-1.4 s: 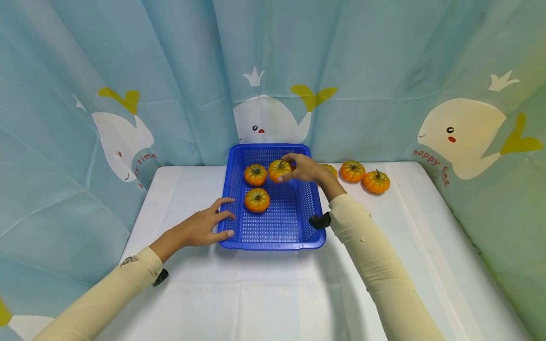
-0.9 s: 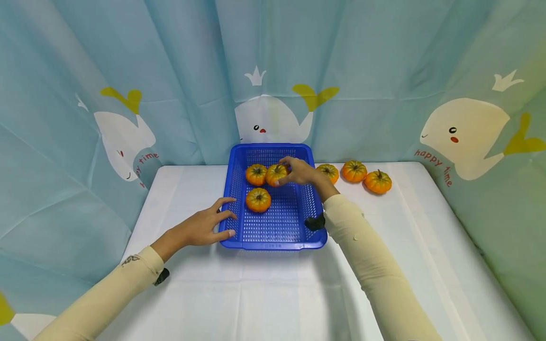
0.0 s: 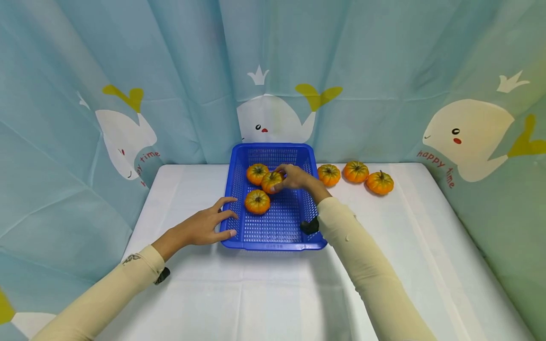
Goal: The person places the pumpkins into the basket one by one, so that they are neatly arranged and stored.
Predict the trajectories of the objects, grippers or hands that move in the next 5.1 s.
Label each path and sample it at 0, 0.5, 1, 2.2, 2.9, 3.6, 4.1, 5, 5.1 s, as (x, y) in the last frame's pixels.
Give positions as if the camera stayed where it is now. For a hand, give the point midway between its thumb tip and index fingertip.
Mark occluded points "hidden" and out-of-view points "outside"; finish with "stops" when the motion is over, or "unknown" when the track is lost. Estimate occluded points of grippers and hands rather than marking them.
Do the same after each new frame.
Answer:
small orange pumpkin: (272, 183) (269, 186) (267, 187) (260, 191) (254, 193) stops
small orange pumpkin: (258, 203) (254, 206) (253, 206) (252, 212) (251, 215) stops
right hand: (284, 181) (281, 183) (281, 186) (274, 189) (268, 191) (268, 191) (269, 192) (276, 179) (279, 176)

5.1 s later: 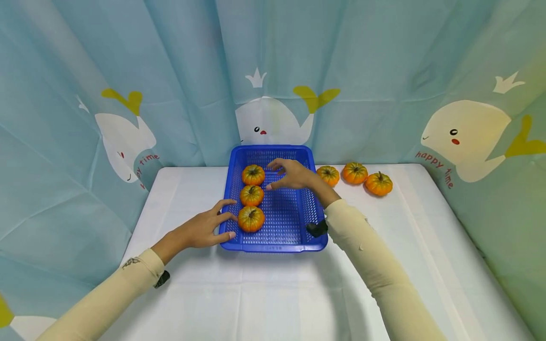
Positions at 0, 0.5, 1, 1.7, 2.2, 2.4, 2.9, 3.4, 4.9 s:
right hand: (278, 178) (308, 163) (346, 164) (383, 169) (392, 180) (391, 182) (390, 183) (389, 183) (382, 181)

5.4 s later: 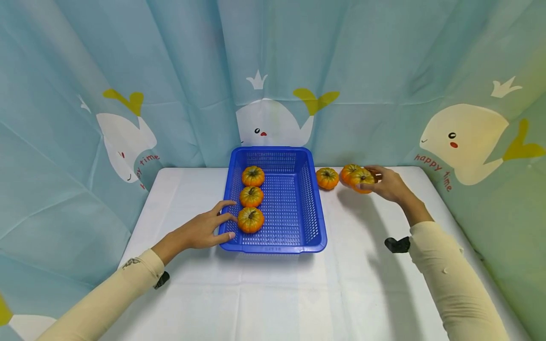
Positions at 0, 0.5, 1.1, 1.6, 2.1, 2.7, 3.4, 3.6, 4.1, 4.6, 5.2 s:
small orange pumpkin: (363, 181) (354, 177) (339, 174) (330, 175) (322, 173) (307, 170) (293, 168) (289, 169) (282, 172) (279, 177) (279, 180)
right hand: (371, 176) (363, 173) (349, 171) (341, 171) (333, 170) (316, 167) (302, 164) (298, 164) (291, 168) (287, 173) (288, 176)

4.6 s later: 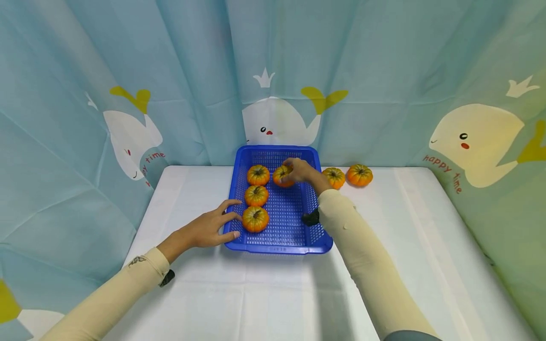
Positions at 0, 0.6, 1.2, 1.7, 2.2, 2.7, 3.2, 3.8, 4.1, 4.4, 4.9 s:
right hand: (293, 172) (293, 176) (295, 175) (294, 174) (294, 174) (290, 165) (301, 155) (341, 160) (362, 165) (372, 170) (373, 176)

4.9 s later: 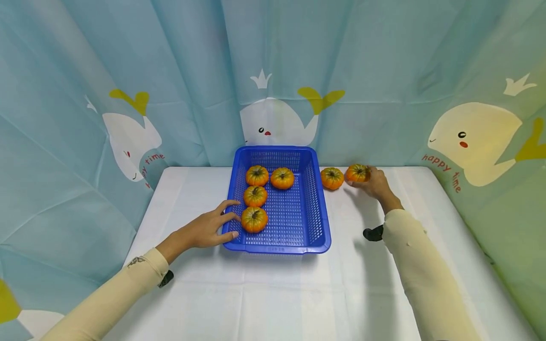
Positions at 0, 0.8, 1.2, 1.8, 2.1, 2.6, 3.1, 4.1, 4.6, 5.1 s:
small orange pumpkin: (357, 175) (357, 175) (357, 176) (357, 179) (356, 176) (356, 171) (355, 170) (341, 167) (327, 170) (315, 171)
right hand: (371, 175) (372, 175) (372, 174) (372, 178) (371, 175) (369, 170) (368, 168) (354, 165) (340, 167) (328, 169)

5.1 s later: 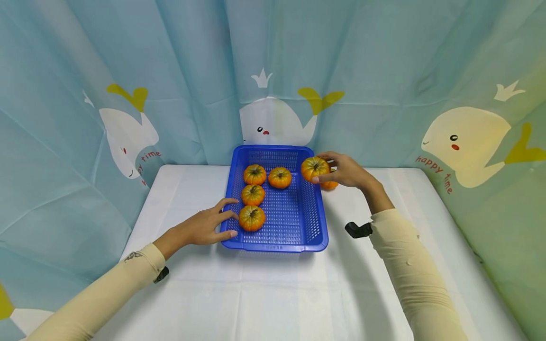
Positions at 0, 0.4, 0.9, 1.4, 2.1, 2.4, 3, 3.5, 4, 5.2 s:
small orange pumpkin: (315, 170) (304, 175) (290, 183) (283, 188) (279, 198) stops
right hand: (326, 168) (316, 174) (299, 182) (292, 187) (292, 195) (292, 196) (293, 196) (293, 193) (294, 180) (343, 173)

